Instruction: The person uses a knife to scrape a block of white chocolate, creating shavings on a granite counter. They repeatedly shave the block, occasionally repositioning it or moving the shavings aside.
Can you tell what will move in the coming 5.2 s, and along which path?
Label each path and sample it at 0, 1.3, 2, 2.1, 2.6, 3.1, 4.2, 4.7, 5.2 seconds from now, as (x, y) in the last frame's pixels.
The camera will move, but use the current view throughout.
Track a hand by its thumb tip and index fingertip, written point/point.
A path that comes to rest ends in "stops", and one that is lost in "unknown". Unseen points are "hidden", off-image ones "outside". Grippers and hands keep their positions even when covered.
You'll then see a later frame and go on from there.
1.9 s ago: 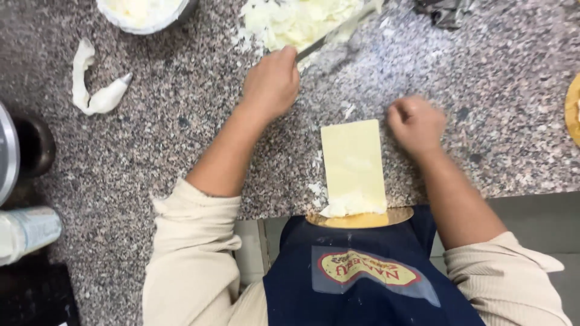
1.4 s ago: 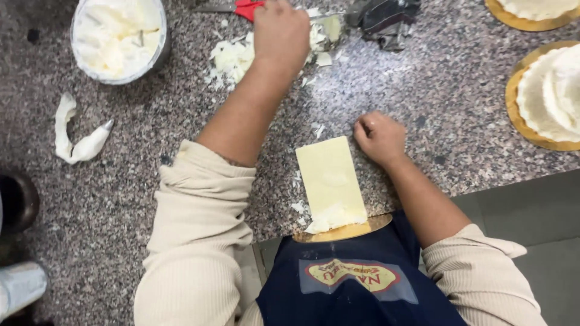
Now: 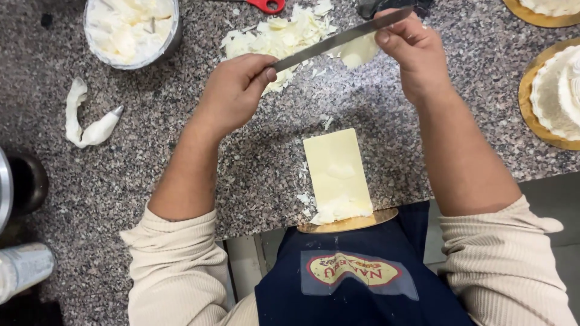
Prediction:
long steel knife: (331, 43) hidden (277, 185) (292, 183) (282, 141) (276, 144) (328, 121) (329, 161) (329, 191)
left hand: (274, 73)/(277, 66) (264, 123)/(271, 123) (252, 188)/(242, 197) (267, 184)/(259, 193) (258, 151)/(262, 159) (254, 165)/(253, 165) (307, 126)/(291, 128) (302, 164)/(292, 167) (303, 196)/(295, 199)
right hand: (380, 39)/(376, 30) (355, 138)/(358, 122) (371, 163)/(370, 148) (373, 162)/(371, 147) (389, 148)/(377, 147) (370, 124)/(370, 117) (371, 128)/(386, 134) (365, 169)/(385, 175) (363, 193)/(382, 198)

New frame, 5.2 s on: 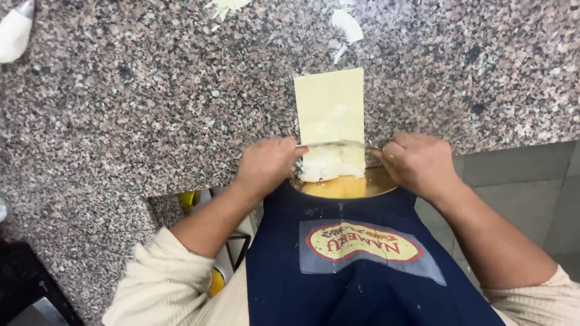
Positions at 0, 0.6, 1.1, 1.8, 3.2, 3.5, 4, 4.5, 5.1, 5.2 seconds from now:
long steel knife: (333, 145) (330, 146) (334, 124) (318, 63) outside outside hidden hidden (292, 16) (315, 54)
left hand: (301, 149)/(291, 151) (302, 151)/(283, 155) (301, 137)/(283, 147) (272, 81)/(247, 86) (255, 23)/(249, 37) outside outside outside (273, 50)/(270, 53) (269, 87)/(265, 83)
right hand: (375, 148)/(398, 157) (369, 152)/(392, 158) (371, 135)/(390, 144) (380, 55)/(392, 43) (421, 32)/(415, 7) (425, 39)/(421, 17) (421, 50)/(418, 30) (433, 66)/(448, 51) (415, 81)/(439, 46) (410, 80)/(432, 43)

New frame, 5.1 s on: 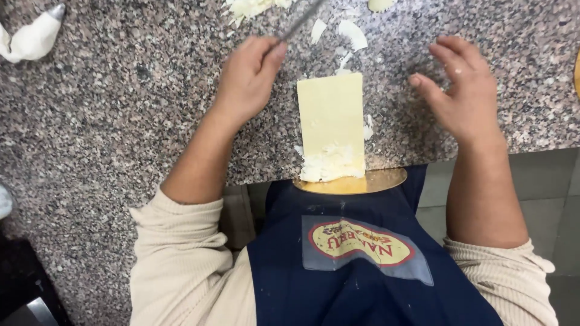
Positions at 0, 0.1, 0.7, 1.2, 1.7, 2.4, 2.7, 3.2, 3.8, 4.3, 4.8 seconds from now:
long steel knife: (301, 20) (320, 56) (305, 84) (308, 115) (313, 163) (318, 150) (328, 68) (328, 97) (334, 57) outside outside
left hand: (282, 50)/(279, 53) (277, 84)/(273, 81) (271, 96)/(245, 105) (272, 122)/(245, 128) (283, 168)/(260, 175) (291, 150)/(268, 156) (296, 78)/(274, 91) (298, 100)/(277, 108) (303, 66)/(272, 70) outside outside/(252, 5)
right hand: (413, 84)/(435, 52) (408, 82)/(428, 48) (350, 92)/(362, 97) (350, 122)/(366, 126) (353, 164)/(364, 164) (362, 158)/(375, 160) (372, 72)/(394, 82) (367, 108)/(393, 114) (387, 57)/(411, 60) (439, 18)/(447, 10) (469, 46)/(455, 33)

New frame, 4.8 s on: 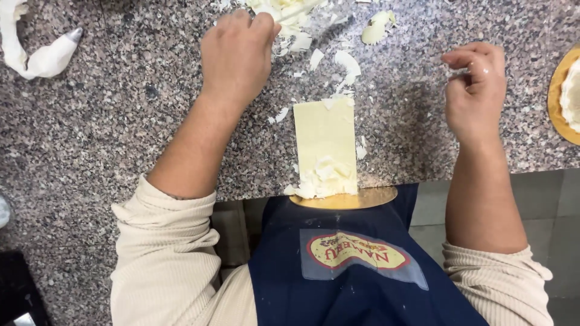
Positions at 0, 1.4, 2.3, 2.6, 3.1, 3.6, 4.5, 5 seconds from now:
long steel knife: (299, 12) (336, 21) (322, 28) (331, 25) (291, 57) (297, 73) (189, 86) (187, 82)
white chocolate block: (326, 147) (326, 147) (326, 147) (326, 147) (326, 147) (327, 144) (365, 55) (418, 27)
left hand: (274, 28)/(263, 33) (297, 47)/(288, 63) (279, 65)/(280, 75) (283, 70)/(288, 72) (280, 103)/(277, 112) (290, 125)/(296, 126) (224, 123)/(240, 128) (219, 126)/(235, 129)
right hand: (460, 78)/(448, 65) (361, 70)/(360, 26) (375, 64)/(379, 57) (365, 72)/(357, 58) (384, 100)/(388, 100) (362, 130)/(355, 109) (387, 58)/(386, 37) unknown

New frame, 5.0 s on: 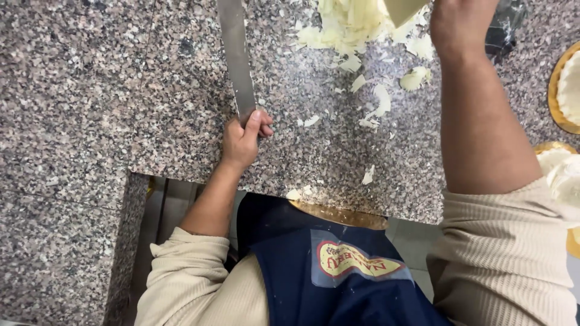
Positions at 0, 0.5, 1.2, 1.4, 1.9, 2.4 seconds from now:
long steel knife: (237, 59) (230, 54) (231, 50) (232, 52) (233, 53) (225, 54)
white chocolate block: (467, 84) (511, 75) (514, 128) (505, 131) (500, 135) (517, 135)

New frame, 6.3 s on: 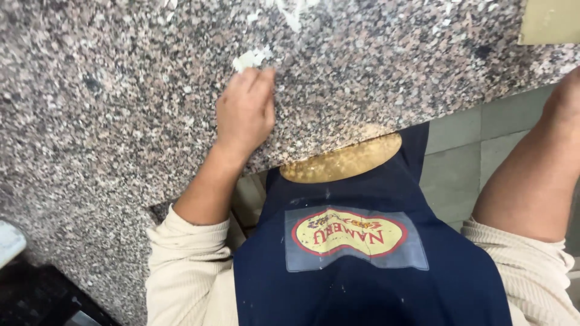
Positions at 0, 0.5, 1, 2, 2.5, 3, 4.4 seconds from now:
long steel knife: hidden hidden hidden outside (313, 26) (330, 92) outside
left hand: (270, 88)/(275, 72) (358, 92)/(367, 76) (322, 47)/(323, 41) (289, 24)/(287, 26) (277, 42)/(278, 38) (286, 103)/(292, 94) (185, 41)/(190, 18)

